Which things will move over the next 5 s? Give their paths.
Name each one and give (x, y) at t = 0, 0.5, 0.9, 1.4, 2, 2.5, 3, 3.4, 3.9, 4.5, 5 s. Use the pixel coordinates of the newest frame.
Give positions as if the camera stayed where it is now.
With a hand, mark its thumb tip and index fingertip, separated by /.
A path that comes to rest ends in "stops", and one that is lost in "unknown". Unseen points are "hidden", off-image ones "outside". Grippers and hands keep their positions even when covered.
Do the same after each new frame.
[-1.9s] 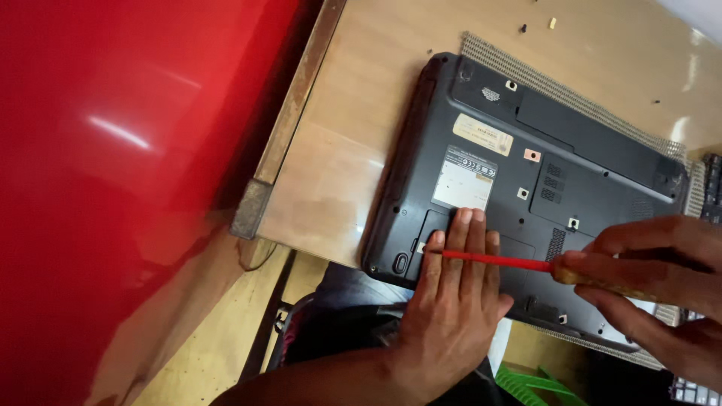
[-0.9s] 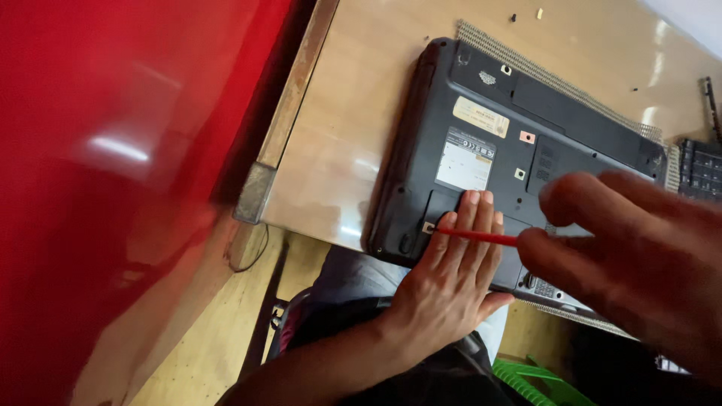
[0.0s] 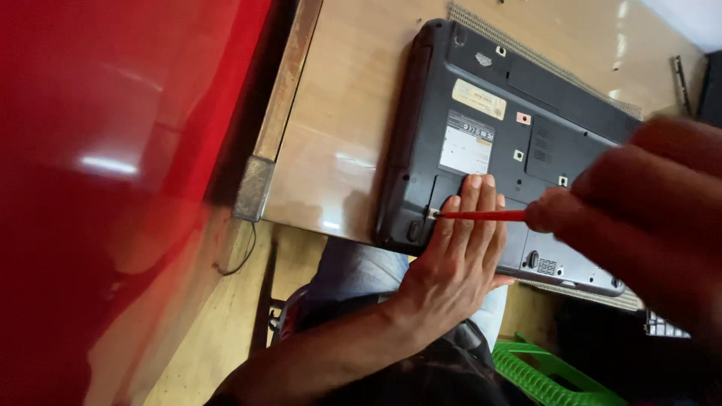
red and yellow screwdriver: (530, 217) (538, 220) (543, 231) (551, 244) (528, 237) (530, 231) (547, 236) (552, 218) (589, 206) (550, 229) (582, 227)
black plastic hard drive cover: (503, 231) (503, 231) (503, 231) (503, 231) (503, 231) (503, 231) (503, 231) (503, 231) (503, 231) (503, 231) (521, 218)
left hand: (516, 283)/(505, 202) (518, 284)/(504, 203) (518, 283)/(506, 202) (516, 283)/(500, 203) (518, 283)/(503, 205) (518, 287)/(505, 209) (521, 285)/(509, 210) (522, 281)/(519, 253) (459, 227)/(450, 199) (454, 274)/(474, 177) (475, 262)/(495, 169)
right hand: (552, 238)/(542, 215) (535, 244)/(546, 197) (551, 269)/(561, 210) (555, 306)/(560, 229) (534, 308)/(557, 252) (561, 240)/(558, 231) (534, 264)/(552, 210) (550, 241)/(558, 209) (595, 220)/(581, 204) (525, 296)/(549, 216) (549, 286)/(570, 220)

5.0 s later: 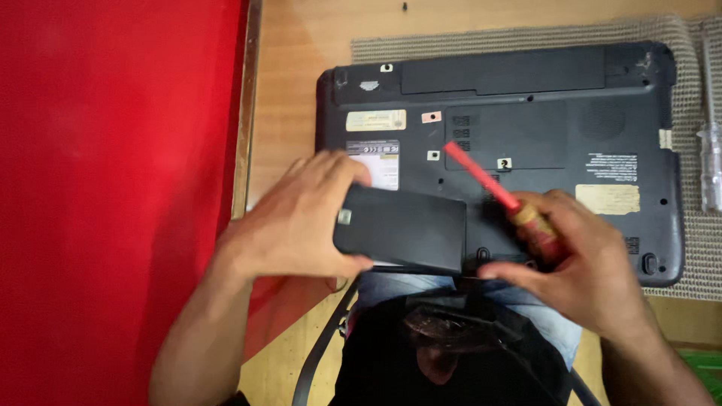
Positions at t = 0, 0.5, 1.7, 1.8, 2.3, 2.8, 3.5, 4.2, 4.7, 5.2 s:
red and yellow screwdriver: (522, 214) (580, 201) (355, 190) (351, 192) (354, 198) (288, 200) (286, 222) (277, 234) (294, 214) (318, 213)
black plastic hard drive cover: (400, 229) (397, 154) stops
left hand: (367, 277)/(365, 192) (379, 206)/(360, 129) (360, 236)/(373, 219) (361, 238)/(374, 216) (357, 240)/(373, 228) (334, 244)/(354, 244) (342, 242)/(341, 226) (349, 248)/(349, 236) (338, 245)/(336, 234) (335, 236)/(339, 228)
right hand: (488, 287)/(509, 209) (590, 242)/(594, 188) (358, 198)/(377, 118) (354, 198)/(373, 122) (333, 221)/(369, 139) (278, 225)/(271, 159) (254, 241)/(243, 170) (269, 263)/(251, 208) (288, 246)/(268, 175) (303, 248)/(298, 159)

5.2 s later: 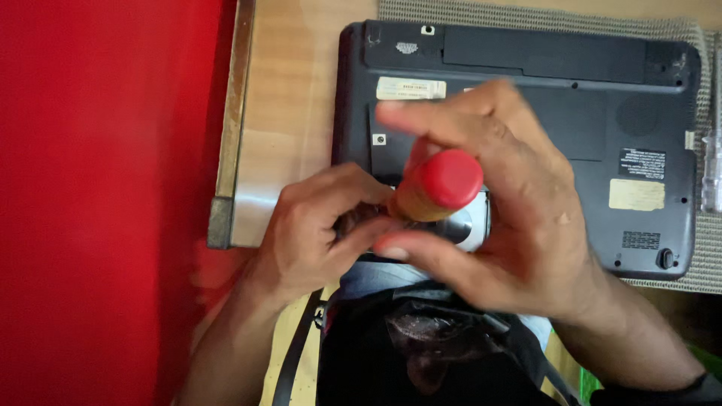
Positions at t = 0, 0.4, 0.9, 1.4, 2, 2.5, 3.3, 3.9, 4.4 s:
red and yellow screwdriver: (424, 194) (420, 175) (422, 154) (428, 152) (600, 173) (670, 217) (639, 211) (640, 209) (636, 196)
left hand: (397, 223)/(394, 213) (397, 221)/(393, 216) (383, 212)/(385, 203) (391, 217)/(387, 203) (415, 239)/(424, 215) (473, 259)/(483, 248) stops
right hand: (394, 239)/(403, 119) (395, 212)/(411, 95) (391, 193)/(423, 78) (389, 206)/(396, 131) (555, 214)/(600, 150) (657, 239)/(688, 197) (625, 234)/(656, 193) (628, 231)/(654, 188) (632, 214)/(648, 178)

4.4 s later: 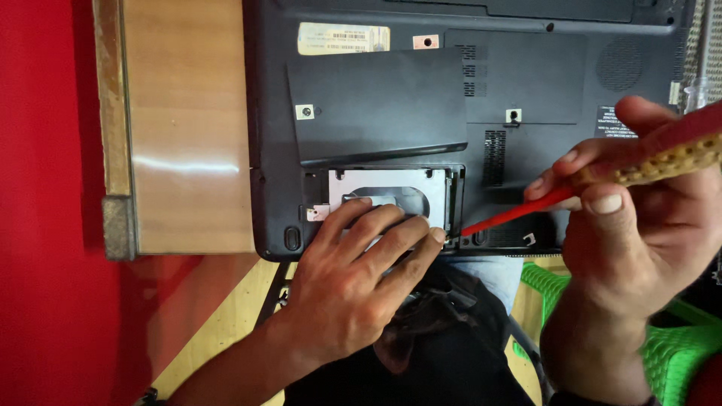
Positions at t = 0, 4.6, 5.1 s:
left hand: (425, 256)/(440, 240) (450, 265)/(445, 263) (462, 267)/(449, 271)

